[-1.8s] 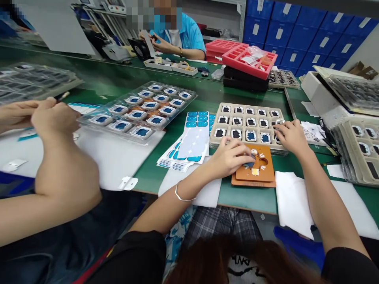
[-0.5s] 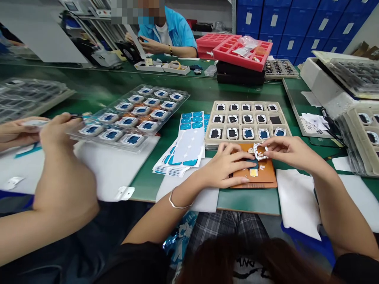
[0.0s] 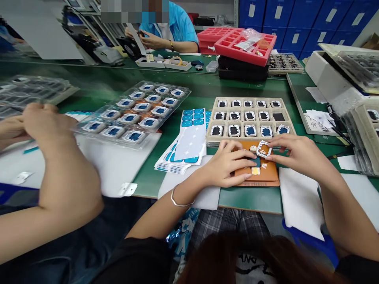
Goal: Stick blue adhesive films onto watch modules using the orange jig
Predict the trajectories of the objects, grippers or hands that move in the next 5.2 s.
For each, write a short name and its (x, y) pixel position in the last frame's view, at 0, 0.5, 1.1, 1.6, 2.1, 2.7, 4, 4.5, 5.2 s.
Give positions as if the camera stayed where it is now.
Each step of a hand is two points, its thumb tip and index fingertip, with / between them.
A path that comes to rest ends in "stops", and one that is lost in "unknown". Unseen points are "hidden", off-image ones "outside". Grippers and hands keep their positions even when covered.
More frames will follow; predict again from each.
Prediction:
white watch module: (264, 149) (265, 149) (255, 156) (255, 158) (254, 158) (257, 157) (286, 124) (279, 115) (278, 117)
blue adhesive film: (256, 162) (256, 160) (256, 159) (255, 159) (254, 158) (258, 157) (287, 124) hidden hidden
left hand: (252, 175)/(257, 167) (252, 175)/(256, 168) (253, 166)/(252, 150) (253, 167)/(253, 150) (254, 168)/(252, 150) (255, 176)/(260, 147) (200, 126)/(193, 122) (208, 124)/(196, 121) (200, 125)/(198, 118)
right hand: (267, 154)/(265, 148) (266, 155)/(266, 149) (261, 163)/(255, 157) (260, 166)/(254, 156) (260, 164)/(253, 153) (257, 167)/(251, 146) (282, 127)/(283, 112) (279, 115)/(276, 113) (277, 114)/(273, 109)

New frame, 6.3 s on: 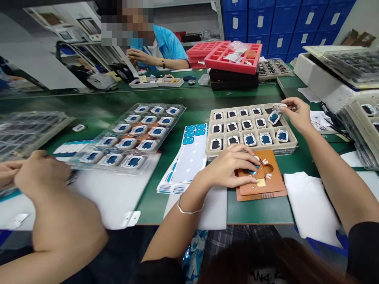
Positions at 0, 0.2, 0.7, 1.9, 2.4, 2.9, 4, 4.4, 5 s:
white watch module: (279, 107) (283, 106) (275, 116) (272, 159) (272, 169) (270, 165) (268, 164) (265, 165) (256, 168)
left hand: (258, 183)/(259, 174) (255, 178)/(259, 169) (250, 167)/(263, 171) (261, 191)/(260, 177) (262, 193)/(261, 178) (262, 192)/(261, 178) (262, 196)/(261, 178) (261, 182)/(254, 169) (261, 183)/(254, 161)
right hand: (279, 108)/(279, 103) (285, 106)/(286, 99) (273, 116)/(272, 117) (281, 169)/(272, 156) (280, 180)/(278, 166) (275, 173)/(281, 166) (276, 173)/(271, 165) (272, 174)/(270, 165) (264, 177)/(262, 168)

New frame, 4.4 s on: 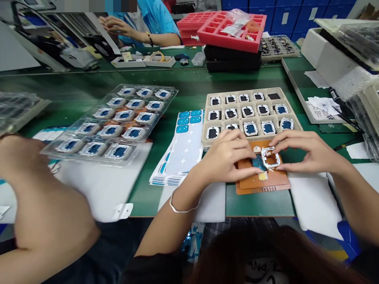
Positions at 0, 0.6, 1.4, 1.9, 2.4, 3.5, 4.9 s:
white watch module: (271, 158) (260, 161) (260, 161) (260, 162) (270, 157) (277, 147) (277, 153)
blue adhesive film: (259, 163) (260, 161) (260, 162) (260, 162) (269, 157) (277, 147) (277, 153)
left hand: (264, 175)/(256, 161) (264, 176)/(256, 152) (263, 174)/(255, 153) (264, 176)/(253, 156) (271, 184)/(278, 143) (194, 121)/(189, 117) (191, 125)/(184, 116)
right hand: (276, 167)/(274, 157) (266, 170)/(265, 160) (268, 168)/(264, 162) (266, 170)/(267, 166) (270, 171)/(270, 142) (282, 160)/(275, 137) (283, 166)/(273, 141)

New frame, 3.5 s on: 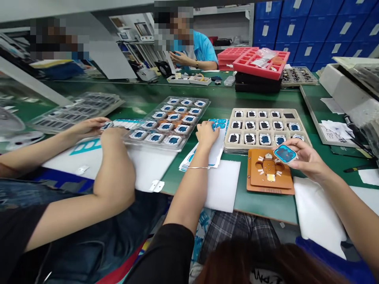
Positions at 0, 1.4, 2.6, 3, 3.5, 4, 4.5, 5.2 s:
white watch module: (285, 154) (284, 159) (298, 147) (295, 149) (296, 149) (295, 150) (300, 134) (285, 115)
blue adhesive film: (285, 154) (284, 159) (298, 147) (295, 148) (296, 148) (295, 150) (299, 134) hidden
blue adhesive film: hidden hidden (271, 160) (270, 160) (272, 164) (270, 167) (270, 166) (267, 167)
left hand: (219, 128)/(215, 124) (216, 130)/(212, 123) (267, 158)/(271, 159) (267, 164)/(271, 161) (264, 165)/(273, 167) (267, 170)/(268, 167) (270, 185)/(271, 173) (270, 182)/(272, 174)
right hand: (288, 165)/(284, 147) (288, 169)/(282, 150) (303, 156)/(294, 140) (301, 158)/(293, 141) (301, 158)/(294, 141) (300, 159)/(292, 141) (297, 142)/(302, 127) (282, 120)/(277, 116)

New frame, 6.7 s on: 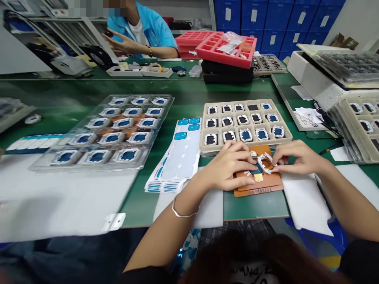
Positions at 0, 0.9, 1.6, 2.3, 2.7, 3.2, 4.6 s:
white watch module: (266, 163) (256, 165) (255, 164) (255, 164) (255, 164) (255, 165) (264, 170)
blue adhesive film: (256, 167) (256, 165) (255, 165) (255, 165) (255, 164) (255, 165) (263, 170)
left hand: (257, 185)/(259, 173) (249, 156)/(246, 156) (257, 174)/(250, 155) (256, 173)/(250, 156) (256, 172)/(251, 156) (257, 174)/(251, 157) (259, 173)/(254, 168)
right hand: (273, 171)/(275, 167) (263, 173)/(257, 164) (263, 171)/(258, 164) (261, 172)/(257, 162) (262, 172)/(256, 161) (262, 172)/(257, 162) (263, 183)/(266, 159)

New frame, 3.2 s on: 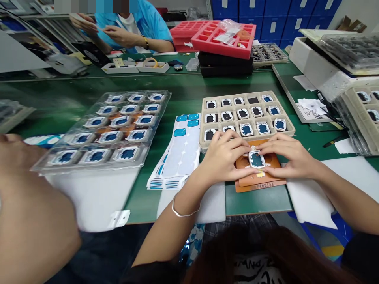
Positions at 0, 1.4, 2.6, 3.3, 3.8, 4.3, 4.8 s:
white watch module: (256, 159) (266, 165) (261, 165) (261, 168) (259, 165) stops
blue adhesive film: (256, 159) (265, 165) (265, 165) (293, 144) (310, 128) (324, 118) (335, 111)
left hand: (258, 169)/(252, 152) (261, 168)/(256, 163) (258, 167)/(267, 174) (260, 169)/(273, 154) (256, 161)/(272, 152) stops
right hand: (264, 167)/(258, 157) (266, 178)/(268, 154) (261, 176)/(263, 154) (293, 146)/(298, 142) (307, 133)/(314, 130) (322, 124)/(326, 123) (333, 118)/(338, 119)

